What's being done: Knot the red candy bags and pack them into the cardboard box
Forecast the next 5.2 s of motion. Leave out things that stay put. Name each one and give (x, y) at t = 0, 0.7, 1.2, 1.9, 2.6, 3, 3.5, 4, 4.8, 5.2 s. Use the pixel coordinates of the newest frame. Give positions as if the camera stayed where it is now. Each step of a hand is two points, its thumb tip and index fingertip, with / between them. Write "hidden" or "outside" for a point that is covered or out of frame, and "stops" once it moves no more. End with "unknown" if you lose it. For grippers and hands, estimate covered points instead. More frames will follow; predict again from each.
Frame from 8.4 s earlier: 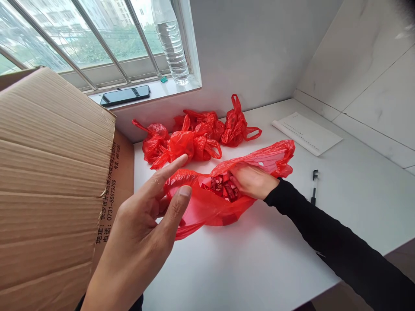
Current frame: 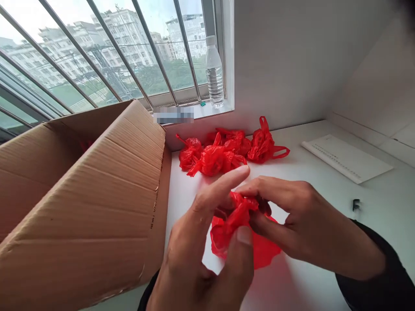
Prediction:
open red plastic bag of candy: (246, 233) (248, 226) (251, 224) (239, 226) (236, 225) (240, 214) (241, 222) (247, 219) (232, 189) (249, 209)
right hand: (246, 211)/(229, 204) (267, 188)/(258, 177) (251, 207)/(249, 189) (248, 191)/(250, 194) (246, 209)/(249, 209) (237, 180)/(223, 186) (236, 183)/(233, 190) (240, 174)/(234, 178) (259, 150)/(255, 161) (237, 175)/(240, 178)

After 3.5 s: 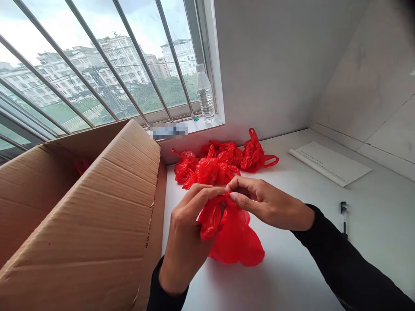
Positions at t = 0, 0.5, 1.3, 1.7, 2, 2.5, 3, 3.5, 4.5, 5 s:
open red plastic bag of candy: (233, 233) (239, 230) (223, 202) (239, 220) (235, 229) (239, 232) (231, 235) (240, 226) (237, 223) (241, 224)
left hand: (216, 207)/(232, 192) (225, 202)/(226, 183) (192, 182)/(205, 196) (250, 217)/(244, 191) (217, 188)/(223, 187) (221, 192)/(224, 223) (225, 197)/(230, 205) (223, 211)/(229, 202) (224, 194)/(222, 180) (228, 198)/(229, 189)
right hand: (228, 196)/(225, 202) (230, 187)/(226, 191) (245, 165)/(243, 173) (226, 189)/(230, 191) (223, 214)/(218, 197) (231, 196)/(232, 193) (233, 218)/(237, 218) (229, 189)/(217, 199) (231, 183)/(230, 189) (232, 184)/(230, 189)

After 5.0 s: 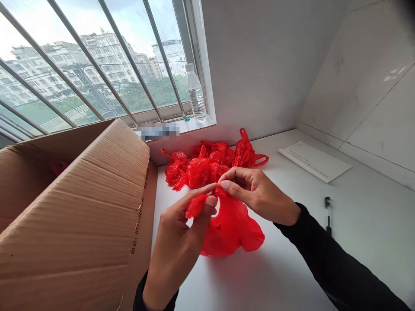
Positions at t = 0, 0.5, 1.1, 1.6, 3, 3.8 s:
open red plastic bag of candy: (230, 225) (226, 219) (223, 210) (214, 209) (219, 224) (217, 227)
left hand: (216, 198)/(218, 190) (217, 207)/(213, 183) (204, 194)/(204, 184) (183, 185)/(194, 187) (218, 199)/(222, 200) (222, 198)/(217, 212)
right hand: (221, 184)/(219, 189) (221, 193)/(216, 176) (228, 178)/(224, 173) (225, 175)/(227, 180) (217, 200)/(228, 217) (211, 215)/(221, 226)

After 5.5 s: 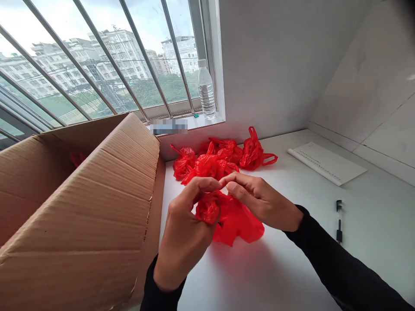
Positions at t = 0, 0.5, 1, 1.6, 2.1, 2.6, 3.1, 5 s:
open red plastic bag of candy: (233, 219) (227, 225) (231, 217) (226, 192) (223, 207) (225, 202) (240, 216) (232, 214)
left hand: (215, 204)/(222, 192) (213, 198)/(222, 188) (208, 198)/(215, 174) (194, 181)/(193, 188) (204, 195)/(197, 210) (208, 201)/(211, 177) (225, 214)/(223, 185) unknown
right hand: (226, 188)/(216, 192) (227, 188)/(225, 192) (226, 192)/(223, 175) (245, 170)/(241, 157) (246, 190)/(243, 191) (233, 200)/(233, 209) (238, 215)/(231, 208) (231, 210)/(226, 204)

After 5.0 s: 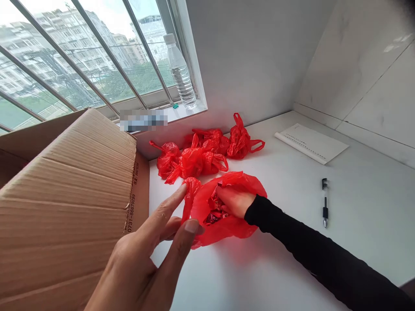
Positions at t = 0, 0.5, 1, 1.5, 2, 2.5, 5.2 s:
open red plastic bag of candy: (222, 210) (225, 210) (225, 211) (224, 206) (230, 204) (231, 205) (232, 207)
right hand: (219, 206)/(214, 200) (222, 194)/(219, 197) (226, 194)/(226, 193) (229, 190)/(222, 185) (234, 189)/(228, 188) (233, 193)/(229, 196) (221, 206)/(218, 208)

